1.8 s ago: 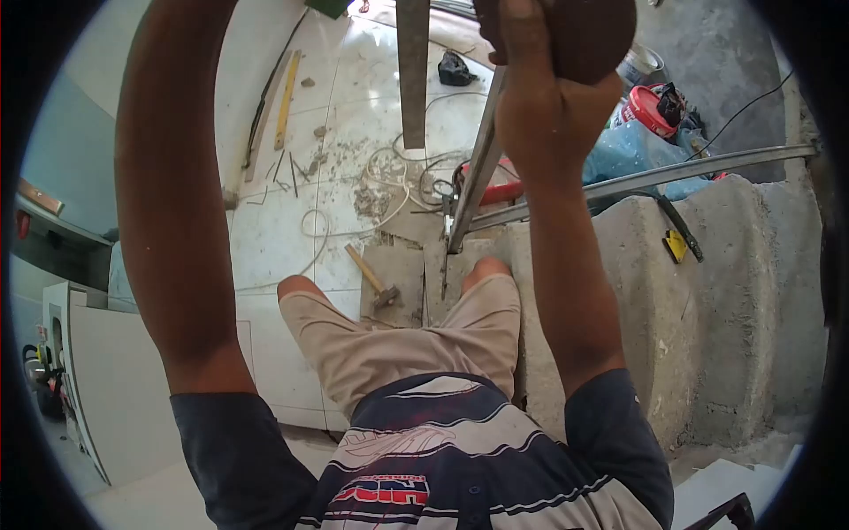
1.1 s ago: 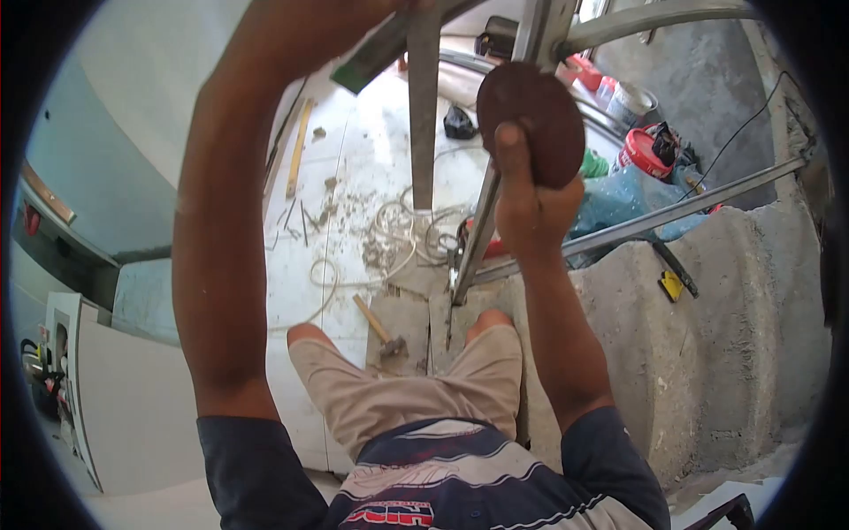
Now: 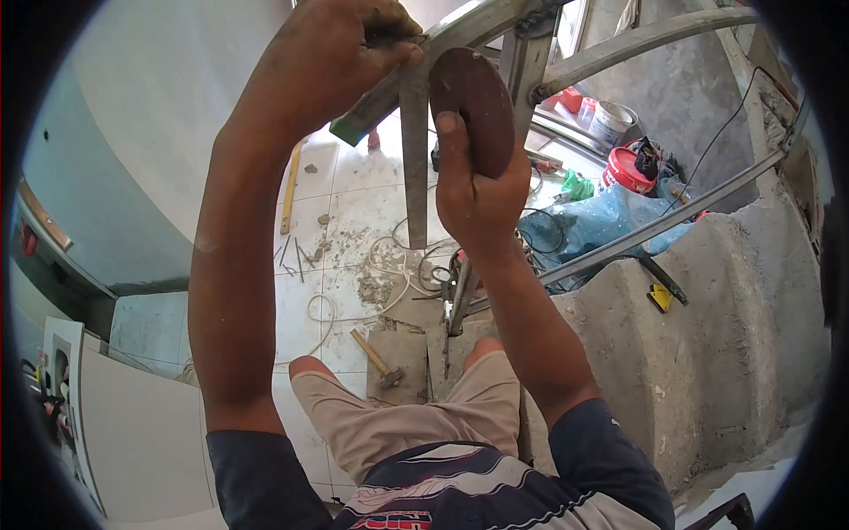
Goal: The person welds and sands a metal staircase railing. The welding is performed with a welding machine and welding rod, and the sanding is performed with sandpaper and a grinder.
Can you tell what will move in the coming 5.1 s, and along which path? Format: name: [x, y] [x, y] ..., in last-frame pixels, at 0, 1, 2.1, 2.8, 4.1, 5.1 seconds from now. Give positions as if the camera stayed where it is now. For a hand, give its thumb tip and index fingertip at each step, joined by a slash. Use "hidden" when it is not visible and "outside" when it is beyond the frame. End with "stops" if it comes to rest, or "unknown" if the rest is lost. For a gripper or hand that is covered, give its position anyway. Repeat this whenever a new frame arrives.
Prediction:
metal try square: [414, 130] [403, 128] [414, 131] [422, 140] [410, 158] [409, 147]
brown abrasive grinder disc: [471, 113] [482, 60] [490, 204] [503, 317] [495, 346] [477, 362]
right hand: [449, 121]/[460, 97] [445, 75]/[459, 60] [469, 214]/[474, 195] [495, 325]/[497, 321] [490, 353]/[490, 347] [474, 369]/[477, 365]

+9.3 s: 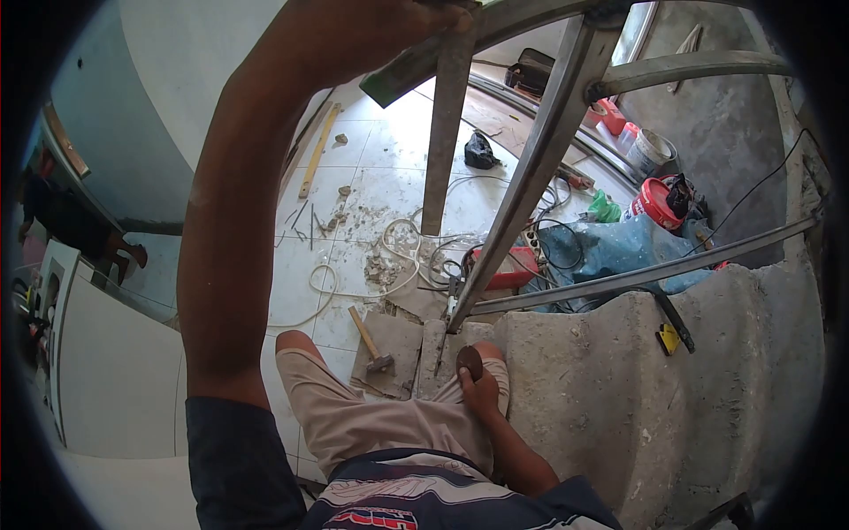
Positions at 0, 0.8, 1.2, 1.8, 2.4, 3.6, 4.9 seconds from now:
metal try square: [447, 114] [453, 113] [458, 120] [500, 407] [518, 369] [628, 50] [622, 51]
brown abrasive grinder disc: [470, 364] [470, 363] [475, 364] [537, 347] [595, 339] [651, 336] [618, 330]
left hand: [470, 10]/[468, 7] [482, 16]/[481, 6] [429, 49]/[437, 28] [467, 408]/[481, 398] [489, 358]/[477, 237] outside outside
right hand: [465, 371]/[470, 370] [465, 371]/[470, 369] [469, 372]/[474, 371] [545, 359]/[541, 337] [583, 355]/[602, 320] [646, 343]/[653, 323] [616, 335]/[615, 321]

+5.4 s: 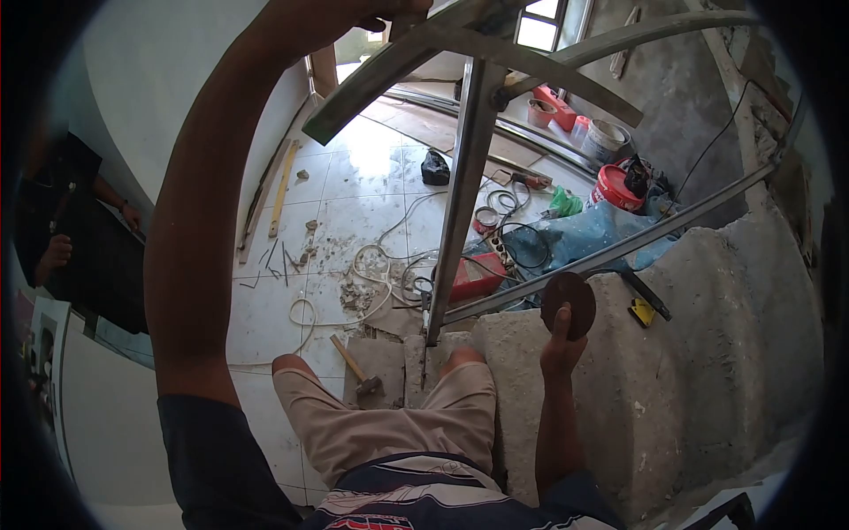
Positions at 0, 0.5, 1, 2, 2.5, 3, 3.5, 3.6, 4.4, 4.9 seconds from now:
metal try square: [515, 57] [523, 61] [552, 46] [530, 47] [524, 48] [516, 54] [510, 52] [505, 52] [501, 47] [490, 41]
brown abrasive grinder disc: [568, 306] [576, 316] [579, 331] [572, 333] [567, 328] [571, 311] [569, 269] [556, 245] [442, 106] [445, 94]
left hand: outside/[414, 1] outside outside outside outside/[410, 1] outside/[410, 3] [421, 0]/[414, 4] [420, 0]/[411, 2] stops
right hand: [565, 310]/[567, 296] [574, 319]/[573, 306] [579, 334]/[580, 321] [571, 336]/[570, 325] [565, 331]/[566, 321] [568, 315]/[567, 303] [561, 274]/[569, 251] [553, 253]/[556, 228] [466, 110]/[458, 79] [466, 100]/[460, 69]

